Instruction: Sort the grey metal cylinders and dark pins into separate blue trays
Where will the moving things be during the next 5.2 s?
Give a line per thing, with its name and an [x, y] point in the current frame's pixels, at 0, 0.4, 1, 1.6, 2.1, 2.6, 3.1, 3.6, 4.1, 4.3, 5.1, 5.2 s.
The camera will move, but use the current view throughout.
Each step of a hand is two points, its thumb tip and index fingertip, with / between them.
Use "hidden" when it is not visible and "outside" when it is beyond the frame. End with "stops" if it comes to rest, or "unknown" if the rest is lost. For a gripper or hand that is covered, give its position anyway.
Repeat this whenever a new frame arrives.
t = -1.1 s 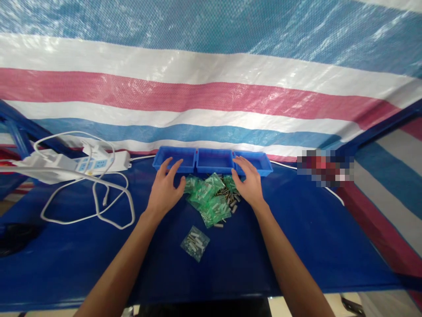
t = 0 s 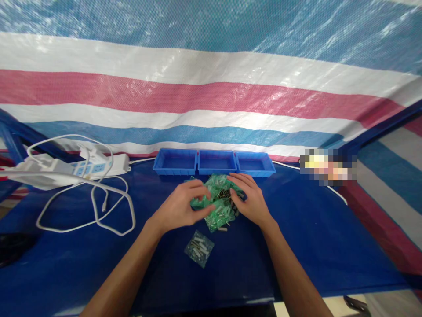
small green plastic bag of metal parts: [199, 248] [199, 241] [207, 183] hidden hidden hidden hidden hidden hidden hidden hidden hidden
small green plastic bag of metal parts: hidden hidden hidden hidden hidden hidden [232, 180] [218, 191] [180, 163] [174, 164] stops
small green plastic bag of metal parts: hidden hidden hidden hidden hidden hidden hidden hidden hidden hidden [191, 180] [203, 186]
left hand: [212, 206]/[210, 203] [194, 241]/[194, 236] [210, 186]/[205, 184] [186, 177]/[183, 189] [188, 178]/[186, 187] [200, 188]/[206, 183] [202, 185]/[207, 179] [214, 194]/[211, 201] [183, 168]/[188, 170] [193, 182]/[194, 177] [196, 179]/[190, 170] [204, 183]/[199, 173]
right hand: [233, 190]/[224, 177] [234, 186]/[228, 179] [230, 187]/[227, 178] [243, 182]/[254, 198] [240, 186]/[237, 185] [230, 193]/[222, 182] [242, 182]/[241, 180] [227, 189]/[230, 187] [235, 183]/[233, 183] [234, 183]/[232, 183] [229, 187]/[227, 185] [222, 192]/[221, 188]

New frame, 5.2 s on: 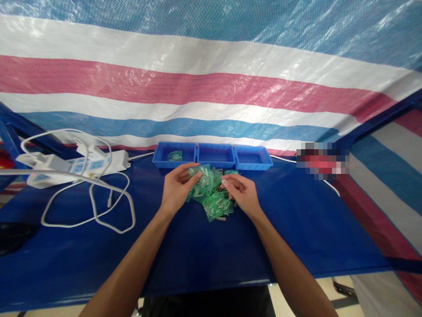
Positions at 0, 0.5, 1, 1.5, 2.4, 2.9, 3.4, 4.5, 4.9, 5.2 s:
small green plastic bag of metal parts: [203, 178] [217, 179] [204, 168] [178, 156] hidden hidden hidden hidden hidden hidden
small green plastic bag of metal parts: hidden hidden hidden [186, 186] [208, 181] [216, 177] [179, 151] hidden hidden hidden
small green plastic bag of metal parts: hidden hidden hidden hidden hidden hidden hidden [187, 170] [209, 182] [214, 181]
left hand: [204, 174]/[199, 166] [215, 183]/[210, 183] [202, 170]/[202, 180] [188, 190]/[194, 177] [210, 181]/[208, 169] [214, 188]/[210, 194] [187, 165]/[191, 164] [187, 170]/[183, 162] [208, 180]/[205, 173] [212, 185]/[205, 195]
right hand: [222, 183]/[221, 180] [223, 183]/[223, 185] [230, 177]/[225, 179] [230, 176]/[226, 179] [222, 183]/[221, 182] [223, 183]/[223, 184] [227, 178]/[223, 181] [228, 177]/[224, 182] [217, 188]/[217, 187] [220, 184]/[222, 190]

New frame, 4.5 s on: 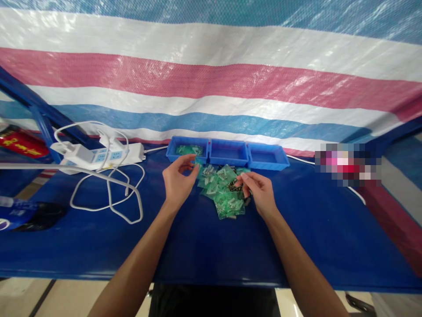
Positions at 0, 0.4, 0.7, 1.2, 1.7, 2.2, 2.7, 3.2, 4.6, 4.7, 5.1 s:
small green plastic bag of metal parts: [200, 166] [222, 179] [227, 178] hidden hidden hidden hidden hidden hidden hidden hidden
small green plastic bag of metal parts: hidden hidden hidden hidden [210, 171] [217, 171] [228, 180] hidden hidden hidden hidden
small green plastic bag of metal parts: hidden hidden hidden hidden hidden hidden hidden [204, 181] [211, 180] [218, 184] [229, 184]
left hand: [200, 166]/[196, 157] [221, 176]/[218, 169] [226, 182]/[218, 192] [205, 162]/[206, 159] [208, 174]/[209, 169] [208, 165]/[207, 167] [228, 185]/[225, 188] [201, 160]/[202, 158] [207, 165]/[206, 168] [216, 171]/[214, 172] [229, 187]/[225, 194]
right hand: [242, 175]/[237, 179] [230, 186]/[229, 184] [233, 182]/[235, 188] [242, 175]/[236, 178] [240, 176]/[234, 180] [235, 181]/[232, 178] [233, 183]/[233, 183] [236, 178]/[232, 182] [231, 185]/[229, 181] [229, 187]/[228, 184] [235, 179]/[234, 183]

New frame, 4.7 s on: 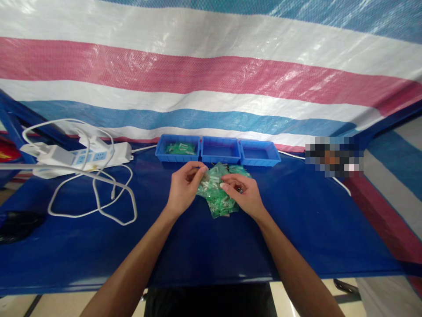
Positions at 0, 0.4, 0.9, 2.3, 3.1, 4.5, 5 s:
small green plastic bag of metal parts: [210, 183] [221, 183] hidden hidden hidden hidden hidden
left hand: [208, 169]/[206, 171] [221, 186]/[217, 193] [196, 162]/[199, 162] [219, 183]/[213, 194] [200, 163]/[203, 166] [189, 157]/[193, 160] [206, 170]/[209, 172]
right hand: [221, 186]/[221, 182] [227, 178]/[226, 181] [235, 175]/[233, 169] [229, 177]/[232, 173] [237, 184]/[231, 166] [230, 177]/[228, 170] [223, 182]/[221, 178]

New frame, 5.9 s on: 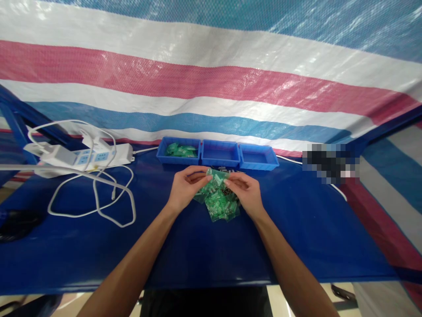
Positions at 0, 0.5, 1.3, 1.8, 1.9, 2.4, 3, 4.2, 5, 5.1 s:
small green plastic bag of metal parts: [218, 180] [194, 149] hidden hidden hidden hidden hidden hidden hidden hidden
small green plastic bag of metal parts: hidden hidden [207, 180] [224, 180] [222, 180] hidden hidden hidden hidden hidden
small green plastic bag of metal parts: hidden hidden hidden hidden hidden [197, 191] [197, 191] [197, 191] [201, 171] [208, 175]
left hand: [214, 178]/[209, 170] [192, 158]/[195, 159] [203, 167]/[210, 169] [222, 186]/[217, 192] [220, 185]/[216, 189] [187, 158]/[185, 155] [199, 166]/[197, 166] [183, 157]/[186, 158] [199, 173]/[196, 161] [205, 175]/[201, 164]
right hand: [226, 182]/[228, 178] [226, 195]/[229, 182] [232, 198]/[235, 195] [228, 186]/[232, 183] [229, 183]/[230, 181] [224, 184]/[222, 177] [216, 182]/[216, 173] [222, 182]/[222, 174] [219, 185]/[219, 175] [218, 187]/[219, 175]

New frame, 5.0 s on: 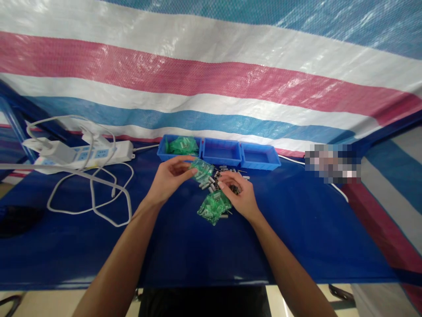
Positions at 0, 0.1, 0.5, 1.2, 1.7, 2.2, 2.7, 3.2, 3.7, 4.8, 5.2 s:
small green plastic bag of metal parts: [202, 170] [209, 174] [219, 178] hidden hidden hidden hidden hidden hidden hidden hidden
small green plastic bag of metal parts: [210, 210] [210, 210] [210, 210] [210, 210] [216, 196] [218, 182] [206, 145] hidden hidden hidden hidden
small green plastic bag of metal parts: hidden hidden hidden hidden hidden [220, 203] [220, 203] [220, 203] [218, 191] [196, 142] hidden
left hand: [200, 172]/[197, 160] [206, 174]/[202, 163] [217, 183]/[216, 187] [214, 192]/[212, 182] [213, 194]/[211, 186] [214, 181]/[210, 177] [196, 166]/[196, 168] [201, 175]/[202, 176] [220, 198]/[221, 183] [190, 166]/[191, 167] [204, 177]/[204, 177]
right hand: [220, 184]/[220, 175] [219, 186]/[220, 174] [226, 180]/[227, 175] [229, 177]/[228, 177] [231, 176]/[230, 177] [222, 185]/[223, 184] [210, 149]/[205, 146] [203, 152]/[200, 154] [240, 171]/[232, 175] [206, 145]/[201, 145] [203, 155]/[198, 155]

